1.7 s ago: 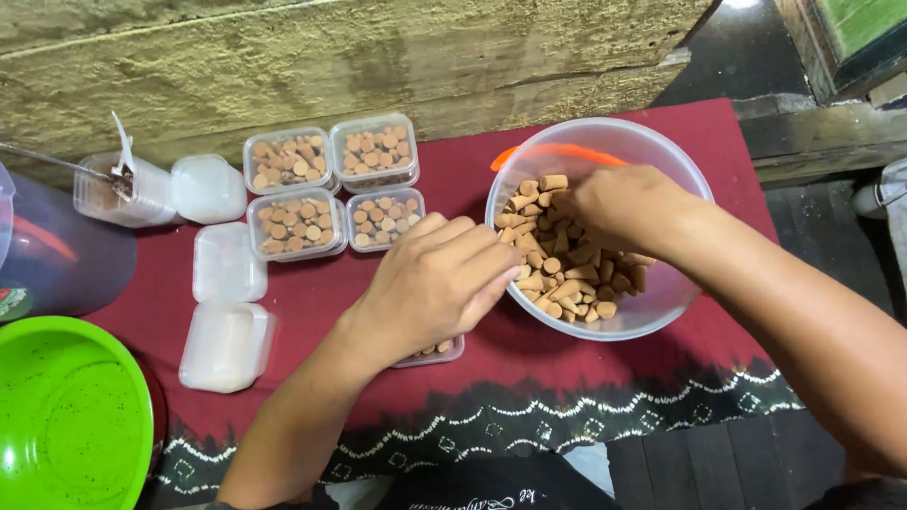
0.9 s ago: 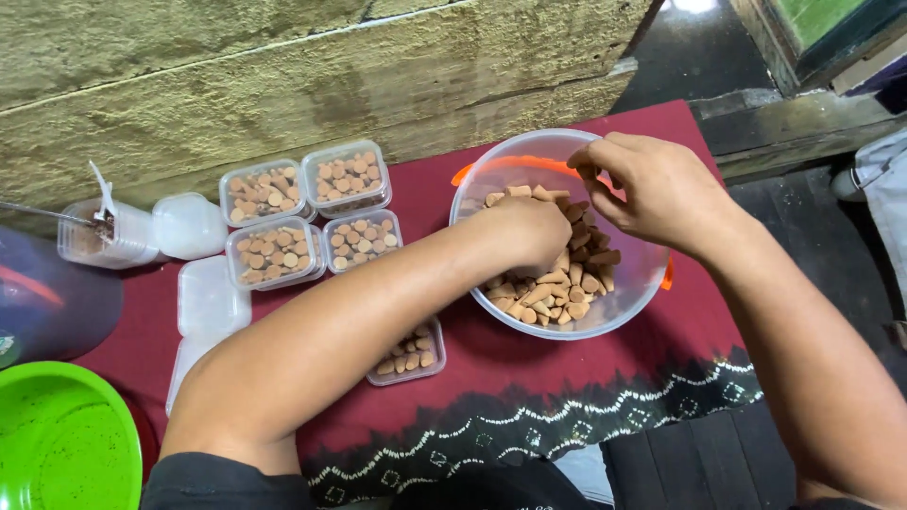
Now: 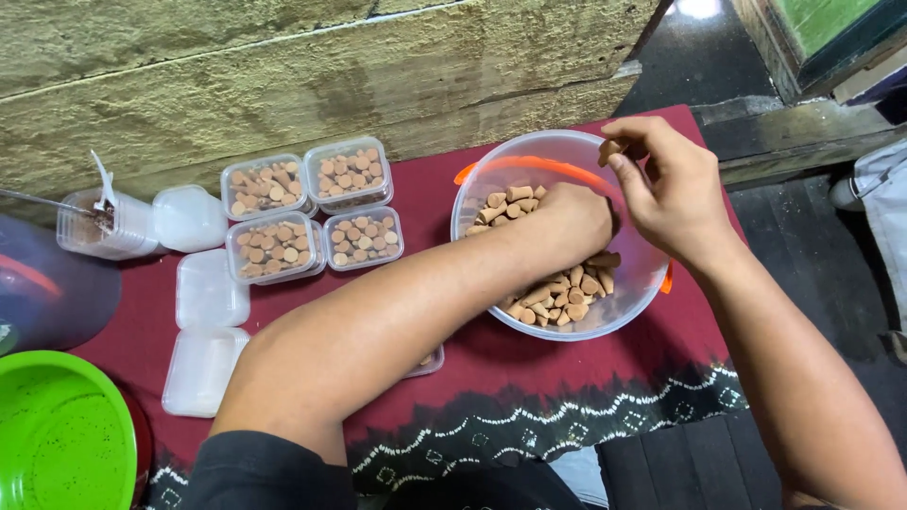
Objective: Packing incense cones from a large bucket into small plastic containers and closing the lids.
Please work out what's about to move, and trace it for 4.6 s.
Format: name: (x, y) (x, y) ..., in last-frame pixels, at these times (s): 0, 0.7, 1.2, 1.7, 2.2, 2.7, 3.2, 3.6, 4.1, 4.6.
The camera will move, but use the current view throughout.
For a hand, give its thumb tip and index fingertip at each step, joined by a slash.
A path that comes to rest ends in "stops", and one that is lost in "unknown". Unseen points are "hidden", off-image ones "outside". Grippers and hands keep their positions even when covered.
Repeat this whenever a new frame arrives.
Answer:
small clear plastic container: (427, 361) (427, 361) (427, 361) (402, 341) (409, 341) (408, 341) (427, 338) (432, 337) (411, 341) (407, 349)
brown incense cone: (611, 150) (629, 141) (438, 372) hidden hidden hidden hidden hidden hidden hidden
brown incense cone: hidden hidden (336, 342) (389, 349) (396, 343) (406, 342) hidden hidden hidden hidden
left hand: (595, 226)/(585, 231) (524, 250)/(534, 225) (338, 351)/(338, 343) (390, 363)/(383, 349) (398, 358)/(389, 349) (406, 357)/(398, 345) (423, 337)/(425, 331) (428, 343)/(421, 338) (394, 325)/(389, 327) (384, 305)/(384, 313)
right hand: (618, 156)/(602, 132) (637, 145)/(641, 119) (440, 381)/(430, 366) (434, 334)/(426, 317) (429, 327)/(433, 320) (437, 338)/(444, 321) (456, 358)/(463, 340) (457, 357)/(464, 340) (513, 399)/(518, 373) (599, 210)/(589, 194)

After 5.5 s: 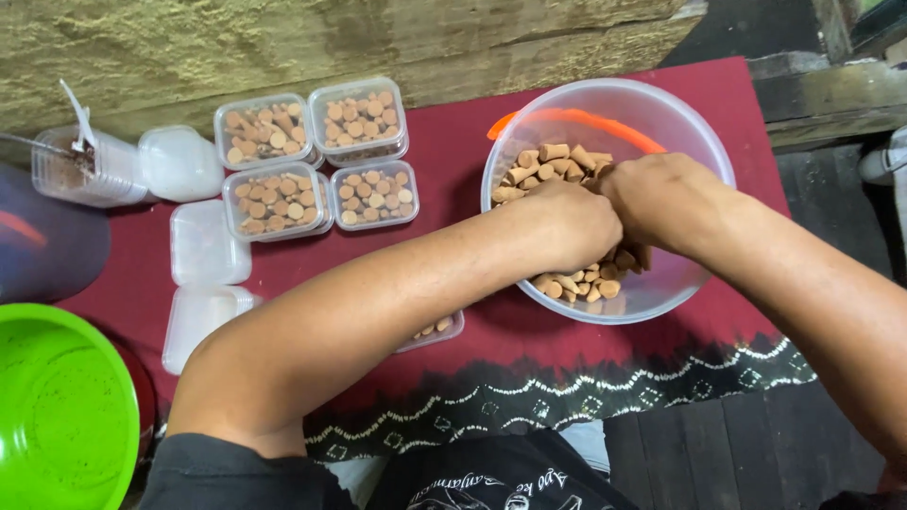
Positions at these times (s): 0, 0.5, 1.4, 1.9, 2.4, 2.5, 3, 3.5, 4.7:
small clear plastic container: (432, 329) (432, 329) (432, 329) (432, 307) (413, 314) (413, 313) (404, 318) (403, 316) (428, 315)
brown incense cone: hidden (667, 194) (473, 318) (475, 300) (454, 306) (446, 305) hidden hidden hidden
brown incense cone: hidden hidden (430, 320) (432, 290) (423, 292) (423, 292) hidden hidden hidden
left hand: (596, 243)/(592, 251) (596, 234)/(579, 248) (435, 329)/(439, 312) (446, 330)/(441, 324) (374, 310)/(375, 306) (371, 320)/(371, 304) (401, 363)/(374, 285) (395, 352)/(373, 281) (444, 309)/(455, 296)
right hand: (615, 202)/(616, 207) (674, 195)/(665, 192) (472, 330)/(462, 302) (476, 307)/(466, 285) (461, 312)/(454, 298) (446, 310)/(443, 301) (396, 316)/(387, 309) (390, 314)/(392, 313) (554, 159)/(560, 174)

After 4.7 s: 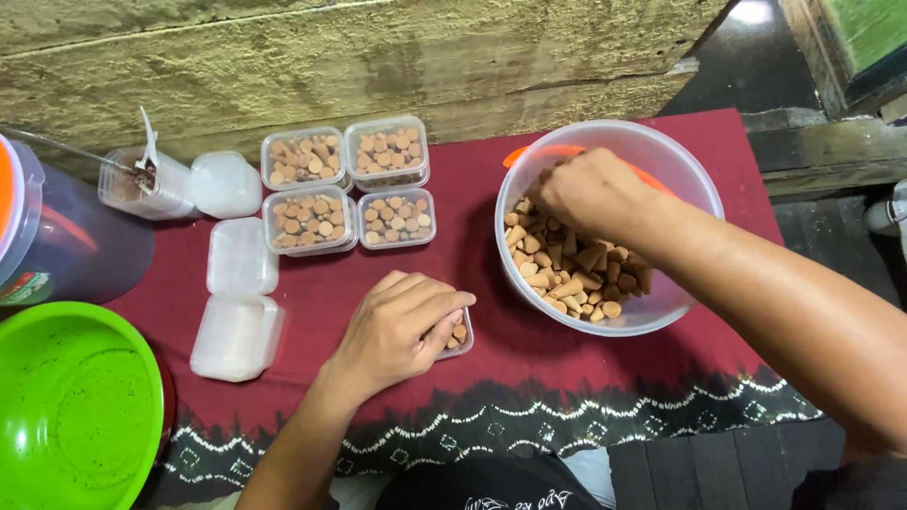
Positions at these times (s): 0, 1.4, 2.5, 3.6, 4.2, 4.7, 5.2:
small clear plastic container: (451, 333) (451, 333) (451, 333) (433, 328) stops
left hand: (459, 313)/(469, 304) (592, 217)/(589, 205) (421, 339)/(425, 322) (425, 334)/(415, 331) (399, 335)/(402, 348) (555, 271)/(543, 262) (583, 198)/(572, 204)
right hand: (562, 192)/(568, 207) (652, 190)/(648, 188) (448, 330)/(443, 314) (444, 323)/(442, 324) (601, 286)/(618, 279) (596, 215)/(598, 209) (642, 181)/(644, 175)

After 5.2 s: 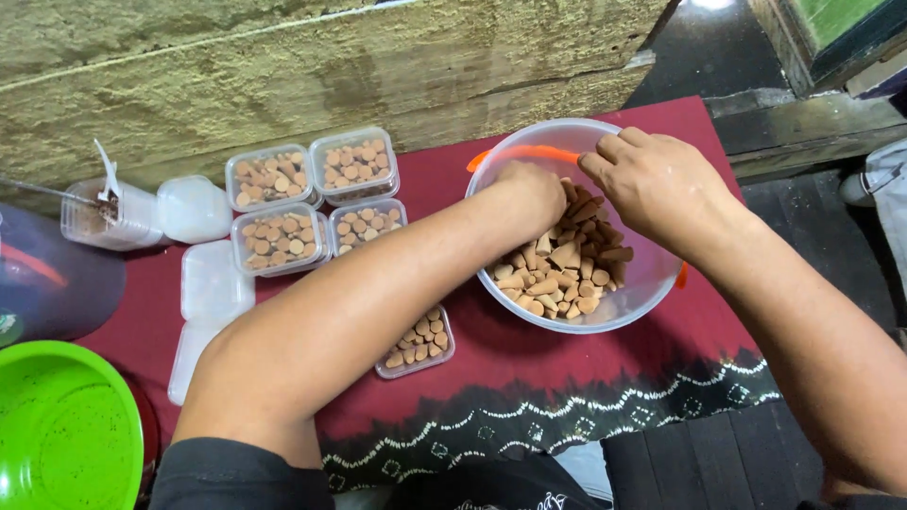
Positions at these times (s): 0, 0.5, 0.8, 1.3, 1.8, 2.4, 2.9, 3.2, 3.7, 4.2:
brown incense cone: hidden hidden (589, 165) (586, 249) (403, 340) (403, 342) hidden hidden hidden hidden
brown incense cone: hidden hidden hidden (314, 314) (383, 334) (385, 333) hidden hidden hidden hidden
left hand: (552, 194)/(543, 201) (539, 221)/(543, 221) (557, 203)/(553, 211) (320, 323)/(330, 303) (387, 361)/(385, 357) (383, 360)/(381, 360) (350, 348)/(353, 348) (353, 340)/(363, 337) (449, 287)/(452, 283) (440, 298)/(445, 296)
right hand: (602, 175)/(604, 169) (594, 172)/(594, 169) (587, 166)/(585, 157) (580, 254)/(585, 227) (411, 352)/(400, 343) (411, 345)/(410, 350) (514, 355)/(510, 336) (603, 208)/(600, 188) (544, 209)/(547, 204) (549, 208)/(549, 214)

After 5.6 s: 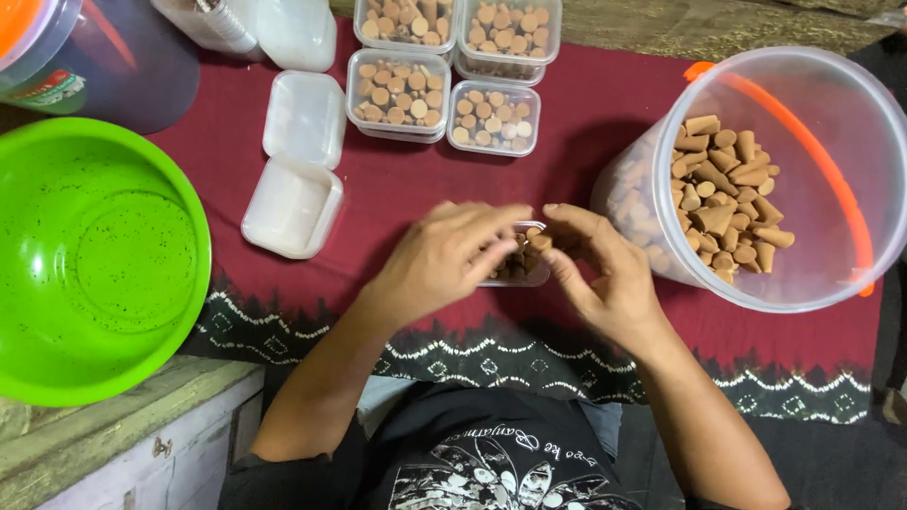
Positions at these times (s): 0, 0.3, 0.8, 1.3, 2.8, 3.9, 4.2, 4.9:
brown incense cone: (540, 244) (530, 256) (520, 259) hidden hidden hidden hidden hidden
left hand: (512, 244)/(529, 214) (477, 294)/(480, 220) (481, 289)/(487, 214) (476, 289)/(482, 225) (474, 271)/(486, 212) (476, 267)/(489, 212) (474, 264)/(483, 212) (485, 278)/(489, 212)
right hand: (549, 249)/(548, 206) (523, 264)/(526, 257) (514, 268)/(517, 272) (532, 272)/(531, 265) (775, 170)/(783, 183) (703, 158)/(711, 165) (690, 156)/(689, 168) (753, 179)/(776, 157)

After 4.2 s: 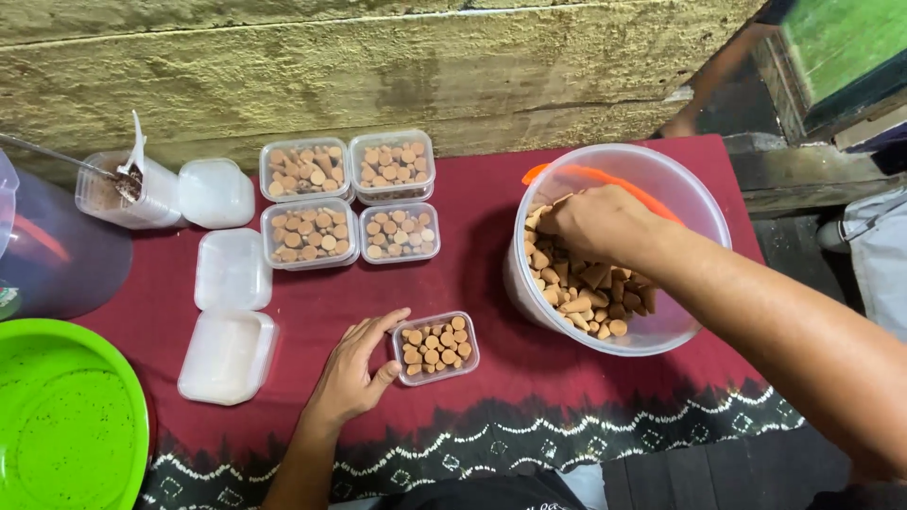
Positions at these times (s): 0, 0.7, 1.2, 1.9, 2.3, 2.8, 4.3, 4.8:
small clear plastic container: (435, 348) (433, 346) (452, 356) stops
brown incense cone: hidden (597, 226) (637, 230) hidden hidden hidden hidden hidden
left hand: (398, 364)/(405, 312) (411, 375)/(409, 311) (376, 327)/(386, 306) (521, 314)/(534, 297) (510, 306)/(524, 293) (525, 282)/(544, 264) (512, 287)/(541, 260) (497, 296)/(530, 260)
right hand: (571, 223)/(573, 232) (605, 241)/(618, 219) (669, 213)/(663, 210) (565, 225)/(571, 230) (594, 247)/(583, 233) (578, 218)/(544, 216) (614, 210)/(598, 199) (607, 204)/(591, 199)

